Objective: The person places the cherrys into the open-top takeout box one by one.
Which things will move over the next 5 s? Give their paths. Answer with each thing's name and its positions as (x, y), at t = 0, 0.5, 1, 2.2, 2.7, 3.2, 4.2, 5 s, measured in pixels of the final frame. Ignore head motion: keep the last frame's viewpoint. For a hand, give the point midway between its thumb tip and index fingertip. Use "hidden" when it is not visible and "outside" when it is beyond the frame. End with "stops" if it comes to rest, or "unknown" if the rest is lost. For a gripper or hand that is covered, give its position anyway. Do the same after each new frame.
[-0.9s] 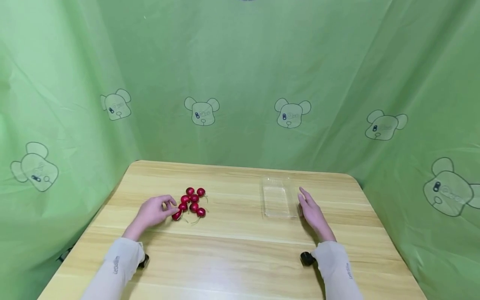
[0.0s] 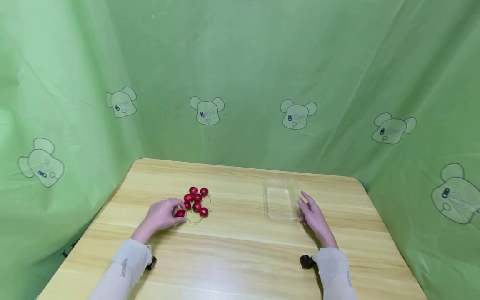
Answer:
red cherry with stem: (187, 206) (188, 202) (189, 201) (196, 195) (208, 192) (223, 190) (256, 184) (268, 182)
left hand: (199, 215) (197, 211) (196, 208) (199, 199) (211, 195) (226, 192) (258, 184) (271, 180)

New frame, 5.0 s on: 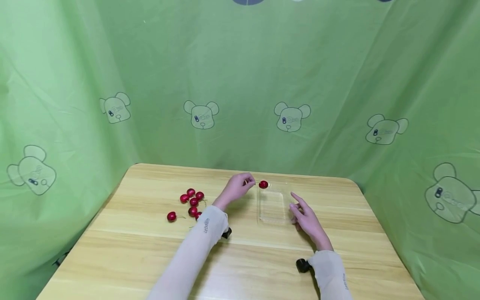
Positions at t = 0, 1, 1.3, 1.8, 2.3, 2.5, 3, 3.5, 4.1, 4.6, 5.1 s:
left hand: (266, 183) (267, 183) (267, 184) (267, 185) (266, 186) (266, 186) (265, 186) (260, 186) (235, 185) (206, 196) (199, 208)

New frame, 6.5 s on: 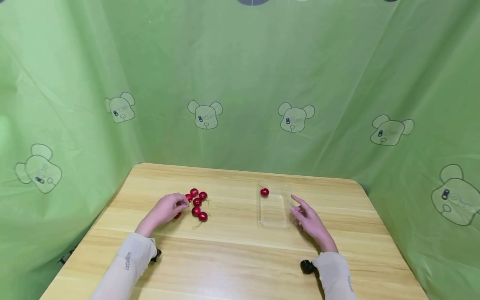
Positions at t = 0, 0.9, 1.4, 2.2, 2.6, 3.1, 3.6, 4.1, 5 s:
red cherry with stem: (177, 216) (188, 211) (199, 209) (218, 205) (224, 203) (235, 199) (246, 196) (258, 192) (264, 191)
left hand: (200, 205) (206, 202) (213, 199) (226, 196) (234, 196) (245, 194) (256, 191) (267, 187) (273, 185)

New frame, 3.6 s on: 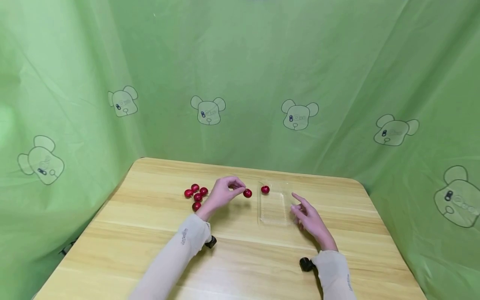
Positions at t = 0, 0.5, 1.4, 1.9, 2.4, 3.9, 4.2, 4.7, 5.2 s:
red cherry with stem: (247, 193) (259, 189) (265, 189) (265, 190) (265, 193) (265, 197) stops
left hand: (257, 188) (269, 184) (274, 182) (274, 185) (275, 187) (273, 188) (272, 188) (269, 187) (257, 183)

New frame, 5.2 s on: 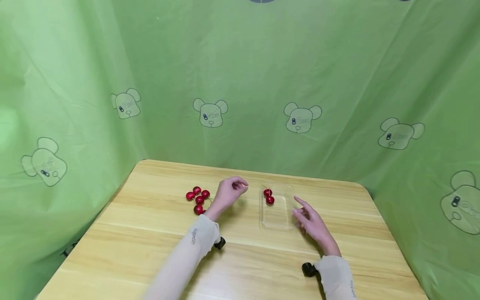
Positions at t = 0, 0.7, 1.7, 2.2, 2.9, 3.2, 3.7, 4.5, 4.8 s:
red cherry with stem: (205, 215) (205, 215) (205, 215) (205, 215) (205, 215) (206, 215) (207, 205) (217, 208) (219, 207)
left hand: (259, 186) (224, 197) (214, 220) (213, 222) (211, 222) (210, 220) (211, 212) (219, 207) (221, 205)

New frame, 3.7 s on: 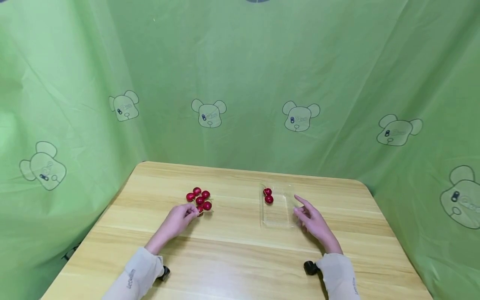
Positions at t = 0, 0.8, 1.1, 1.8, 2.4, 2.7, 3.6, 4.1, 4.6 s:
red cherry with stem: (207, 206) (217, 208) (219, 208) (231, 206) (238, 203) (243, 203) (258, 199) (268, 201) (268, 201)
left hand: (211, 213) (219, 207) (221, 205) (233, 202) (240, 200) (245, 199) (261, 196) (270, 196) (272, 197)

